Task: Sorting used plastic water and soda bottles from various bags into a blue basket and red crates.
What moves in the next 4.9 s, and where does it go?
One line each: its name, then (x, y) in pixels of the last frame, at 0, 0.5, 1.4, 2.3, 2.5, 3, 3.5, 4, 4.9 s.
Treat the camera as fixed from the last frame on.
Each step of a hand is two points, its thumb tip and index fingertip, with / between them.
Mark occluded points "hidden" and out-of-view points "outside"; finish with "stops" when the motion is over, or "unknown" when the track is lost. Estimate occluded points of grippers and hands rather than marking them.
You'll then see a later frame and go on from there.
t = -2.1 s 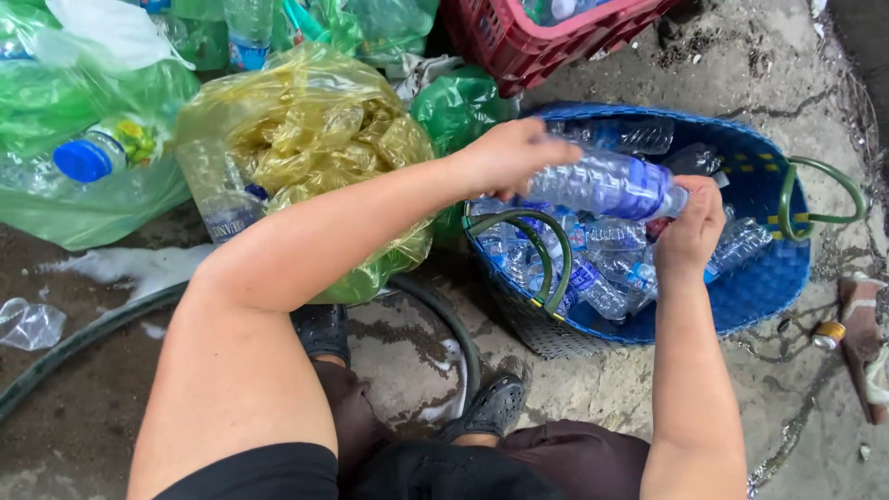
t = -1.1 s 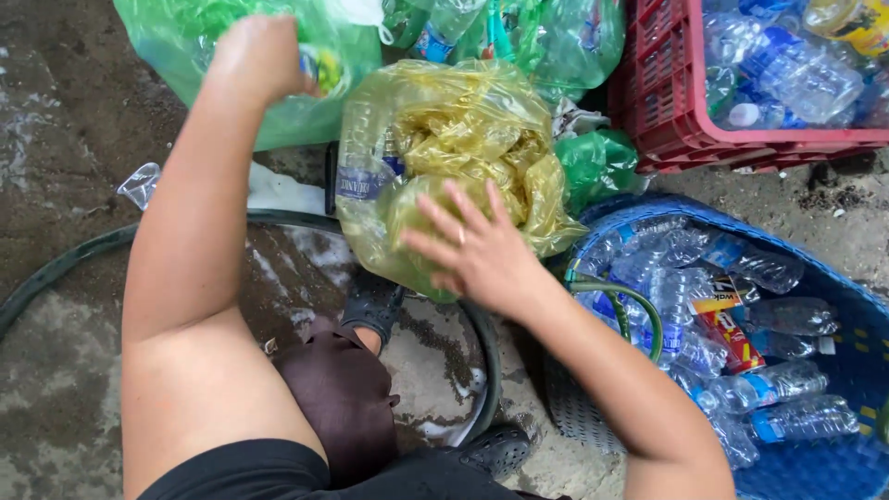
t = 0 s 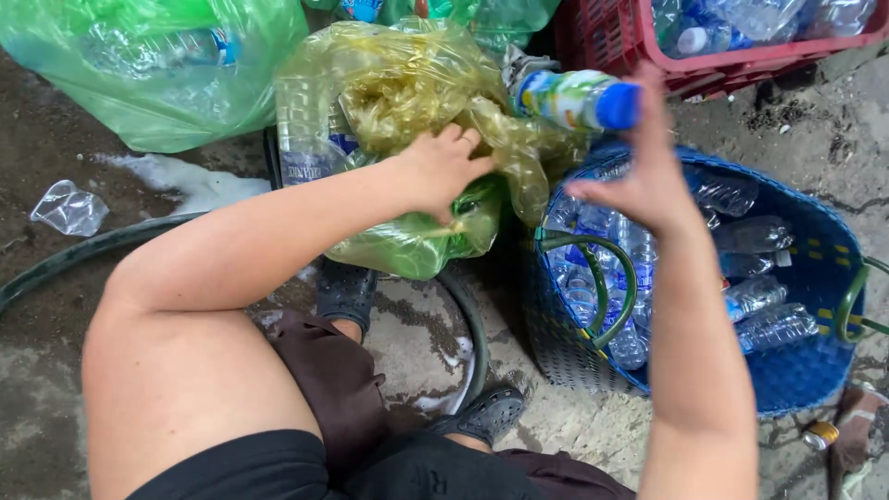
blue-capped bottle with green and yellow label: (572, 101) (666, 117) (854, 149) (838, 201) (838, 201) hidden hidden hidden hidden
crumpled yellow plastic bag: (465, 118) (490, 120) (593, 78) (599, 93) (576, 106) stops
large yellow plastic bag of bottles: (386, 153) (386, 153) (386, 153) (415, 132) (391, 139) (433, 146) stops
clear water bottle with purple-blue label: hidden hidden hidden (455, 78) (434, 73) (688, 233) (677, 241) (651, 286) hidden
clear water bottle with purple-blue label: hidden hidden hidden hidden hidden hidden (565, 149) (504, 129) (455, 113)
left hand: (433, 224)/(482, 158) (456, 163)/(431, 70) (616, 53)/outside (418, 72)/(451, 51) (398, 83)/(427, 35) (614, 236)/(681, 237) (702, 233)/(707, 203) (513, 139)/(502, 130) (494, 162)/(496, 157)
right hand: (566, 194)/(634, 74) (533, 110)/(538, 110) (662, 219)/(680, 174) (601, 143)/(615, 107) (665, 211)/(683, 179) (733, 272)/(665, 256) (742, 278)/(720, 273) (635, 309)/(671, 257) (636, 315)/(649, 267)

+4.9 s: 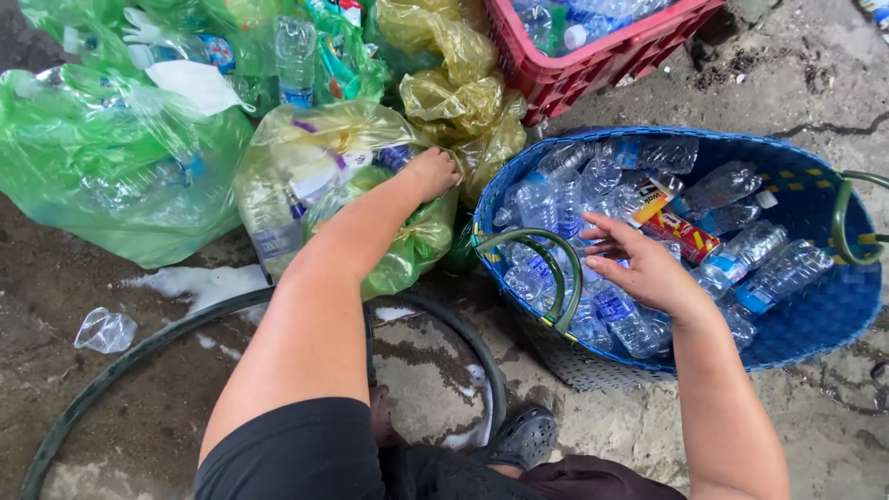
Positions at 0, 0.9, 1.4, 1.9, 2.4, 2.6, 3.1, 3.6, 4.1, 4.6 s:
large yellow plastic bag of bottles: (340, 194) (340, 194) (340, 194) (340, 194) (340, 194) (340, 194) (329, 252) (313, 203) stops
clear water bottle with purple-blue label: (396, 158) (545, 215) (549, 155) (522, 210) stops
small green plastic bag: (396, 222) (396, 222) (396, 222) (366, 226) (392, 240) (370, 202) (359, 194) (376, 207) (377, 226) (368, 228)
left hand: (444, 183)/(447, 178) (508, 252)/(550, 213) (522, 100)/(505, 112) (360, 193)/(355, 186) (367, 242)/(376, 224) (334, 168)/(340, 158) (330, 135)/(330, 123) (403, 212)/(430, 185) (406, 243)/(429, 216) (411, 235)/(407, 217)
right hand: (589, 264)/(583, 215) (634, 175)/(585, 212) (656, 199)/(667, 183) (577, 265)/(562, 233) (476, 339)/(489, 325) (388, 320)/(370, 252) (420, 332)/(410, 320) (430, 226)/(432, 202) (420, 254)/(434, 216) (409, 199)/(411, 184)

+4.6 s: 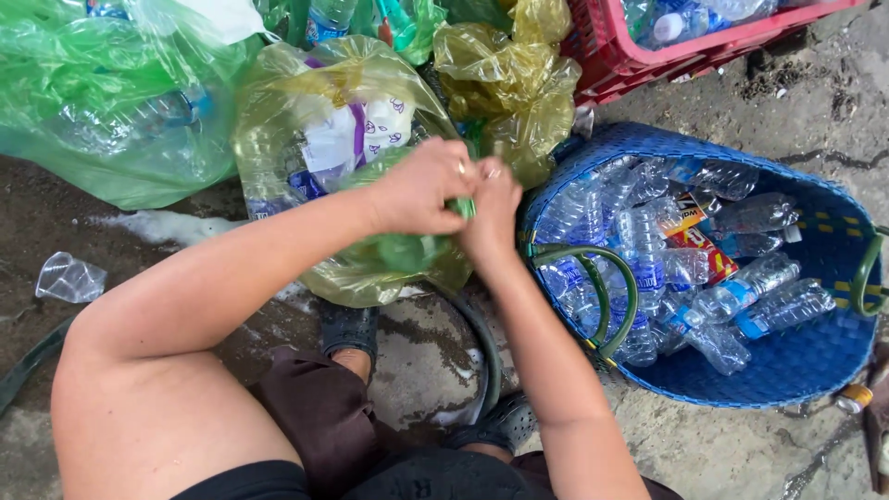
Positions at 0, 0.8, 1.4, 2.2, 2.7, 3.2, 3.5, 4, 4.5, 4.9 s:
small green plastic bag: (410, 215) (465, 153) (472, 171) (468, 207) (478, 179) (478, 179) (471, 222) (452, 210) (474, 228) (542, 304)
clear bottle with blue label and white cap: hidden (486, 147) (480, 151) (586, 184) (662, 230) (610, 220) (581, 234) (581, 234) hidden hidden
green-labelled tea bottle: hidden hidden hidden hidden (496, 178) hidden hidden hidden (456, 212) (557, 188)
left hand: (452, 232)/(451, 211) (380, 213)/(369, 205) (438, 253)/(443, 242) (474, 234)/(501, 121) (605, 250)/(651, 248) (593, 175)/(574, 184) (504, 122)/(478, 122) (460, 223)/(467, 205) (427, 237)/(460, 195) (558, 267)/(612, 94)
right hand: (453, 188)/(459, 173) (562, 78)/(555, 58) (485, 202)/(459, 185) (650, 172)/(672, 169) (733, 215)/(702, 247) (656, 260)/(677, 222) (612, 281)/(626, 231) (639, 257)/(639, 229) (539, 256)/(521, 225) (568, 303)/(667, 207)

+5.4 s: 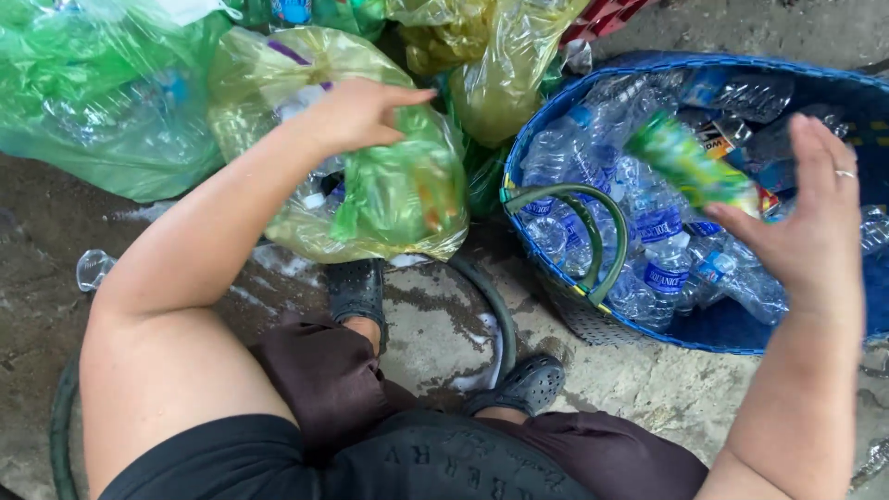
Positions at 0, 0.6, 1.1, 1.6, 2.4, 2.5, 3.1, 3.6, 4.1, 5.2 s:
small green plastic bag: (400, 181) (392, 200) (393, 188) (404, 177) (402, 167) (404, 167) (400, 163) (423, 165) (484, 140) (378, 161)
green-labelled tea bottle: (692, 167) (662, 152) stops
orange Twister bottle: (432, 197) (432, 197) (432, 197) (432, 197) (409, 141) (411, 140) (409, 149) (428, 192) (563, 147) (630, 77)
left hand: (388, 137)/(414, 100) (391, 165)/(391, 160) (398, 214)/(393, 203) (370, 152)/(377, 140) (354, 228)/(356, 220) (355, 229)/(357, 222) (344, 217)/(347, 207) (364, 205)/(369, 202) (469, 197)/(504, 108) (574, 147)/(606, 7)
right hand: (700, 207)/(774, 130) (422, 209)/(425, 165) (429, 189)/(435, 177) (422, 209)/(418, 192) (427, 204)/(453, 165) (431, 200)/(453, 164) (410, 200)/(439, 160) (436, 242)/(446, 186) (580, 174)/(627, 124) (755, 57)/(679, 76)

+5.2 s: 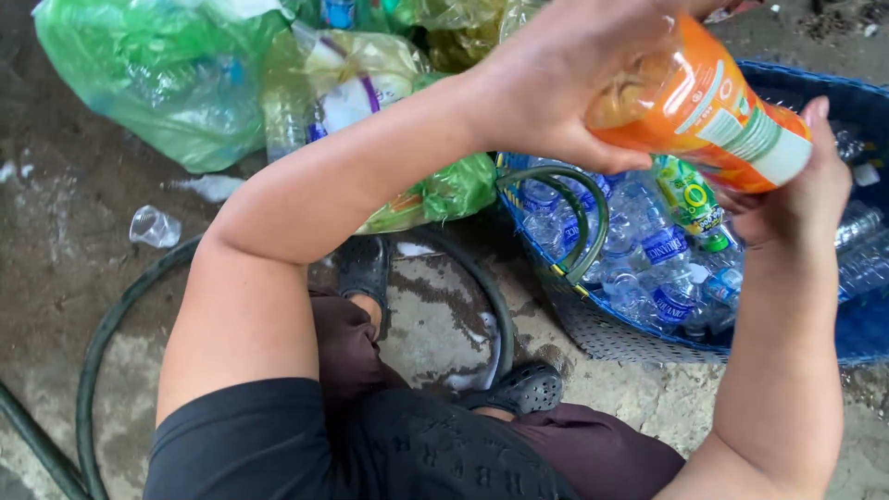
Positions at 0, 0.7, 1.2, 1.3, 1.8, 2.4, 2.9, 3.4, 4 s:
large yellow plastic bag of bottles: (347, 111) (347, 111) (347, 111) (347, 111) (347, 111) (347, 111) (347, 111) (347, 111) (410, 106)
small green plastic bag: (447, 181) (447, 181) (447, 181) (447, 181) (447, 181) (447, 181) (522, 159) (566, 145) (566, 145)
orange Twister bottle: (702, 111) (669, 132) (695, 146) (696, 149) (728, 174) (693, 210) (703, 193) stops
small bottle with green and orange label: hidden hidden hidden (404, 222) (404, 222) (404, 222) (435, 213) (456, 206) (473, 201)
white and purple plastic bag: (361, 100) (361, 100) (361, 100) (361, 100) (361, 100) (361, 100) (435, 86) (453, 73) (471, 119)
left hand: (636, 143)/(677, 21) (609, 76)/(602, 133) (652, 126)/(644, 110) (642, 106)/(641, 138) (695, 128)/(679, 161) (615, 186)/(605, 174) (433, 97)/(439, 81) (448, 62)/(443, 62) (466, 174)/(501, 114)
right hand: (830, 103)/(751, 115) (825, 125)/(806, 129) (798, 141)/(782, 180) (810, 152)/(804, 159) (848, 188)/(813, 198) (724, 259)/(771, 197) (522, 192)/(514, 147) (455, 203)/(457, 189) (506, 211)/(538, 173)

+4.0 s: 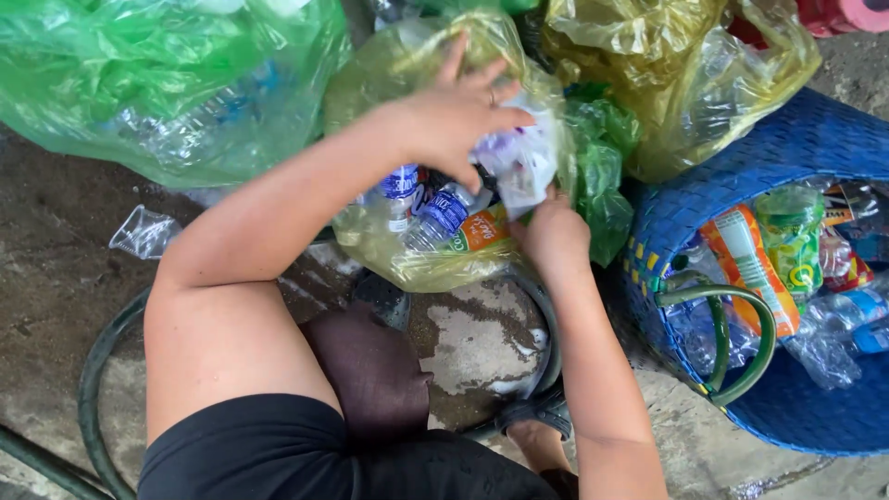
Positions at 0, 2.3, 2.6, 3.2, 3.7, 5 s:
large yellow plastic bag of bottles: (444, 156) (485, 171) (451, 195) (459, 181) (449, 190) (449, 190)
small bottle with green and orange label: (476, 231) (868, 374) (800, 369) stops
white and purple plastic bag: (517, 153) (529, 163) (483, 171) (496, 191) (446, 200) (567, 259)
clear water bottle with purple-blue label: (438, 219) (438, 219) (438, 219) (511, 258) (502, 159) outside
left hand: (472, 193)/(538, 120) (436, 281)/(450, 278) (414, 200)/(413, 192) (442, 178)/(432, 106) (499, 180)/(500, 83) outside
right hand: (504, 226)/(549, 180) outside (481, 234)/(505, 164) (526, 200)/(544, 186) (499, 268)/(541, 162) (497, 253)/(496, 206)

